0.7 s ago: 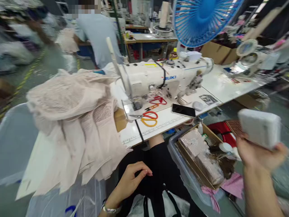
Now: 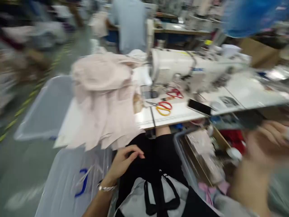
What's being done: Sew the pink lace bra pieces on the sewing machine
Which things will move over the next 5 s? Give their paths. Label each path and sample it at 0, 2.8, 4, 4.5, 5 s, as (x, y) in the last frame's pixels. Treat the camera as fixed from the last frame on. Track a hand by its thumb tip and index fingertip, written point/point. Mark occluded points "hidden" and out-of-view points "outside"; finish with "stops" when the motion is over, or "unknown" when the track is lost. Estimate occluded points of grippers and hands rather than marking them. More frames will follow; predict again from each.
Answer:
white power bank: hidden (208, 154) (204, 163) (202, 163) (202, 167)
left hand: (140, 151)/(142, 156) (207, 145)/(216, 152) (202, 166)/(203, 164) (202, 165)/(201, 164) (204, 168)/(201, 169)
right hand: (271, 154)/(259, 156) (249, 191)/(247, 195) (242, 172)/(248, 169) (234, 169)/(232, 166) (231, 166)/(231, 167)

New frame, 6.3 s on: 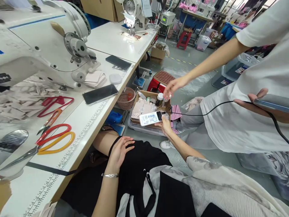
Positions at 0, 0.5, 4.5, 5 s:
white power bank: (150, 118) (162, 114) (112, 66) (112, 66)
black charging cable: (214, 108) (219, 120) (138, 105) (138, 105)
left hand: (126, 136)/(129, 138) (116, 153)/(119, 153) unknown
right hand: (161, 114)/(157, 119) (171, 114)/(168, 116) unknown

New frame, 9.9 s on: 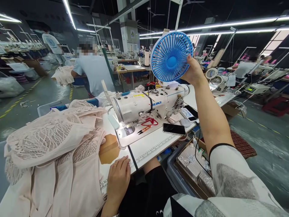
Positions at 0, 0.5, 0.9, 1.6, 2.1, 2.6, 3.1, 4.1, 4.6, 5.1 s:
left hand: (127, 163)/(130, 159) (127, 162)/(130, 159) (127, 162)/(130, 159) (128, 162)/(130, 159) (128, 162)/(130, 159) (127, 162)/(131, 160) (126, 149)/(126, 148) (123, 129)/(121, 128) (128, 132)/(123, 128) (125, 128)/(124, 130)

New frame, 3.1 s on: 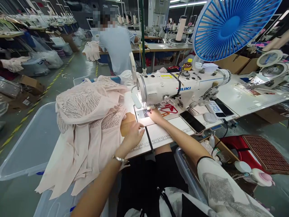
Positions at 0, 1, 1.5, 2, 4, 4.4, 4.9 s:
left hand: (143, 129)/(144, 129) (143, 110)/(140, 109) (146, 114)/(142, 109) (145, 110)/(144, 111) (148, 115)/(148, 118) (145, 114)/(148, 116) (143, 110)/(147, 114)

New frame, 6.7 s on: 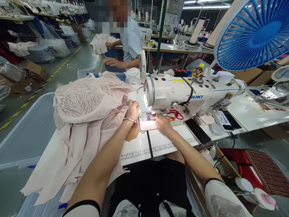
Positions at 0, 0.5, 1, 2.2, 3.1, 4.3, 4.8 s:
left hand: (138, 107)/(139, 107) (141, 113)/(144, 113) (144, 114)/(144, 115) (142, 113)/(143, 113) stops
right hand: (156, 120)/(151, 119) (151, 114)/(151, 119) (150, 114)/(151, 118) (153, 115)/(153, 119) (150, 114)/(153, 120) (152, 115)/(152, 118) (155, 116)/(153, 119)

